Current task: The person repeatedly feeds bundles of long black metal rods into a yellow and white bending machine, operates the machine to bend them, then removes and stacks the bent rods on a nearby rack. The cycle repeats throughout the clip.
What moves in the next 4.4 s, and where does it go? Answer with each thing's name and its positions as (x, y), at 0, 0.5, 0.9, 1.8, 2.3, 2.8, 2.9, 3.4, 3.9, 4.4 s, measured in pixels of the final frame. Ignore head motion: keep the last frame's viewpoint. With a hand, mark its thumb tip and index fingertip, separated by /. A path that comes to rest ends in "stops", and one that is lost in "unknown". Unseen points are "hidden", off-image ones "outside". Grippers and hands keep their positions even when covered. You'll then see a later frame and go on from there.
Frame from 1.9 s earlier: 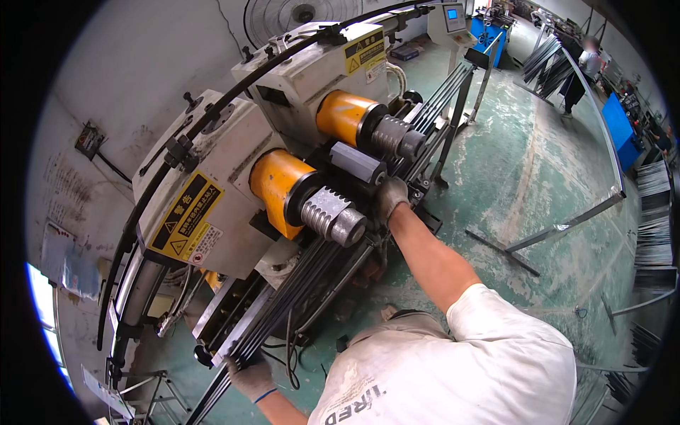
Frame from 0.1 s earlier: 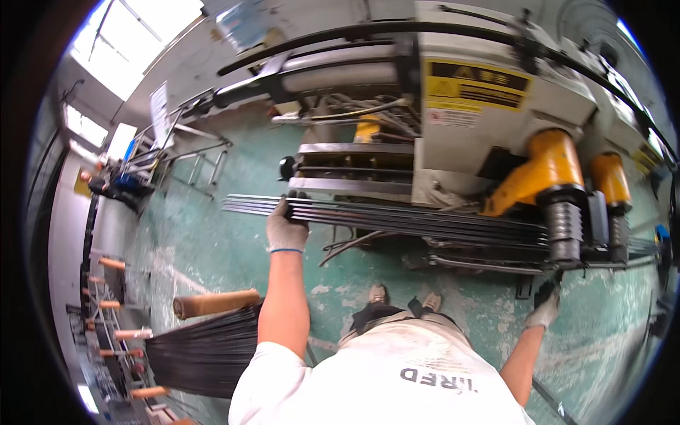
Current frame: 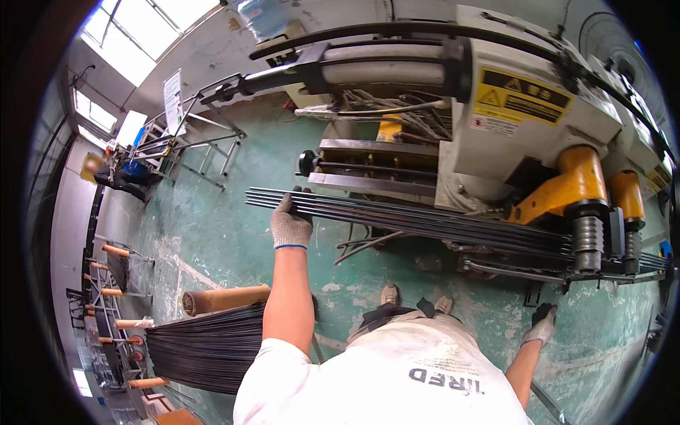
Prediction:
bundle of black metal rods: (606, 258) (604, 258) (603, 259) (603, 250) (603, 250) (603, 250) (603, 250) (598, 251) (607, 263) (596, 269)
left hand: (286, 195)/(292, 190) (254, 196)/(252, 186) (256, 193)/(255, 185) (267, 236)/(286, 229) (370, 245)/(381, 250) (374, 237)/(394, 235) (362, 230)/(384, 225) (346, 193)/(362, 186) (404, 78)/(417, 73) unknown
right hand: (555, 305)/(551, 302) (515, 312)/(508, 311) (513, 304)/(507, 305) (500, 294)/(497, 300) (522, 299)/(519, 305) (554, 305)/(549, 304) (570, 293)/(567, 289) (600, 250)/(592, 241) (597, 240)/(594, 234) (597, 240)/(592, 238)

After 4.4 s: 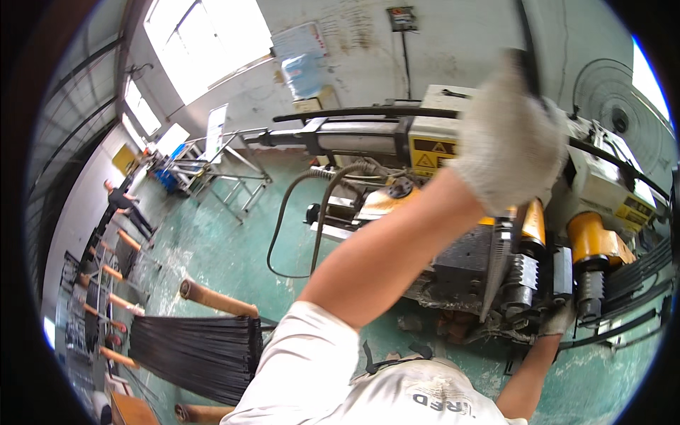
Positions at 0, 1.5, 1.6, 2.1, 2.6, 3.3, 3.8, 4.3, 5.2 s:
bundle of black metal rods: (552, 317) (555, 310) (555, 310) (550, 311) (552, 312) (552, 314) (535, 367) (379, 418) hidden
left hand: (538, 109)/(518, 91) (595, 154)/(576, 124) (595, 154)/(576, 125) (569, 159)/(563, 134) (575, 175)/(563, 164) (568, 177)/(554, 162) (520, 354)/(518, 335) outside unknown
right hand: (566, 294)/(562, 293) (560, 294)/(559, 291) (562, 293)/(560, 289) (557, 292)/(554, 288) (554, 294)/(550, 289) (554, 292)/(550, 286) (559, 334)/(553, 324) (388, 349)/(390, 335) unknown

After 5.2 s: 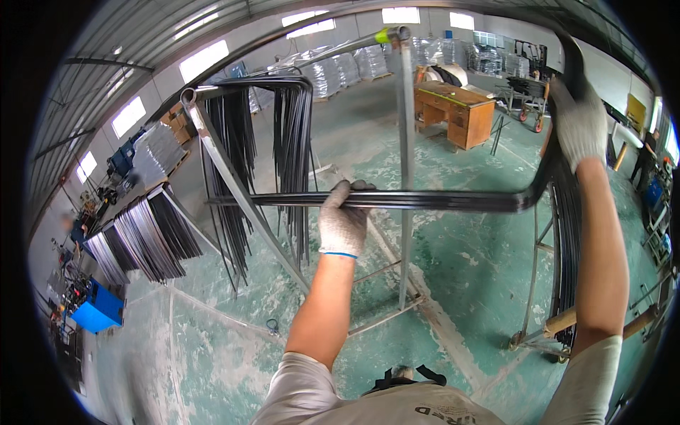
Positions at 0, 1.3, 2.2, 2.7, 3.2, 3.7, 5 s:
bundle of black metal rods: (568, 106) (251, 90) (276, 76) hidden hidden hidden hidden
left hand: (345, 187)/(351, 184) (243, 176)/(240, 178) (246, 176)/(239, 178) (221, 186)/(221, 181) (309, 266)/(306, 264) (615, 266)/(611, 259) (626, 297)/(626, 293)
right hand: (557, 79)/(565, 80) (240, 76)/(241, 77) (314, 200)/(321, 189) (503, 352)/(508, 350) (560, 375)/(565, 378) (595, 332)/(609, 334) (584, 325)/(583, 328)

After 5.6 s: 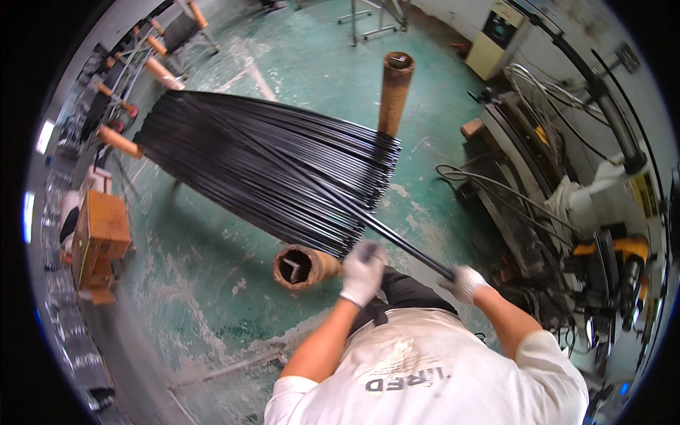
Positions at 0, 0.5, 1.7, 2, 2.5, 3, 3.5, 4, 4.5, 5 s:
bundle of black metal rods: (303, 175) (409, 266) (615, 302) (613, 293) (603, 299) (603, 295) (594, 298) (613, 306) (617, 311) (625, 305)
left hand: (378, 250)/(376, 246) (386, 231)/(390, 235) (555, 124)/(555, 133) (555, 138)/(557, 144) (564, 149)/(565, 154) (572, 165)/(573, 170) (574, 159)/(576, 163) (593, 190)/(592, 193) (520, 91)/(525, 95) (507, 72)/(511, 75)
right hand: (441, 284)/(453, 280) (498, 348)/(502, 348) (614, 318)/(615, 313) (620, 305)/(620, 297) (606, 301)/(603, 300) (610, 300)/(607, 295) (601, 321)/(596, 316) (586, 316)/(580, 316) (552, 323)/(548, 321) (537, 327)/(533, 326)

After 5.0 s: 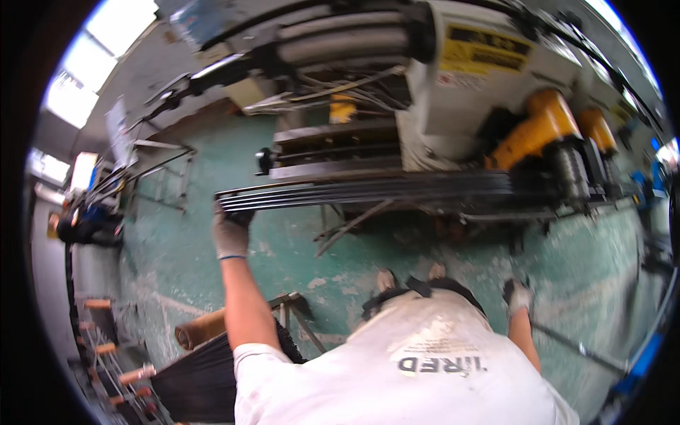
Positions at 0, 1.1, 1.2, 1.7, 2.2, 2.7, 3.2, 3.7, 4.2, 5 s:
bundle of black metal rods: (590, 189) (562, 210) (564, 203) (562, 185) (576, 186) (590, 195) (595, 200) stops
left hand: (213, 202)/(221, 191) (367, 224)/(375, 216) (369, 217)/(379, 208) (351, 195)/(367, 177) (328, 169)/(345, 155) (419, 8)/(405, 4) (630, 62)/(614, 39) (639, 79)/(636, 69) (640, 79)/(635, 69) (639, 75)/(629, 60)
right hand: (514, 277)/(510, 279) (521, 237)/(521, 243) (518, 240)/(517, 246) (550, 242)/(546, 240) (585, 197)/(577, 189) (582, 168)/(576, 163) (578, 168)/(576, 161) stops

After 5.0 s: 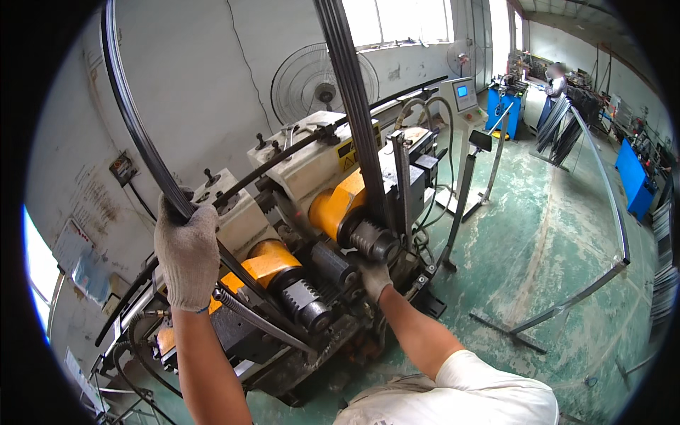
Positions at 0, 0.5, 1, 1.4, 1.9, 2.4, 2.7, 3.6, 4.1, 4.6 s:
bundle of black metal rods: (354, 285) (352, 295) (353, 288) (354, 291) (367, 303) outside outside hidden hidden hidden
left hand: (203, 208)/(196, 204) (215, 229)/(203, 218) (205, 254)/(206, 227) (207, 260)/(205, 224) (222, 290)/(217, 291) unknown
right hand: (353, 259)/(354, 252) (358, 266)/(355, 261) (360, 268)/(355, 262) (363, 275)/(359, 271) (378, 265)/(370, 266) (338, 381)/(326, 372) outside unknown

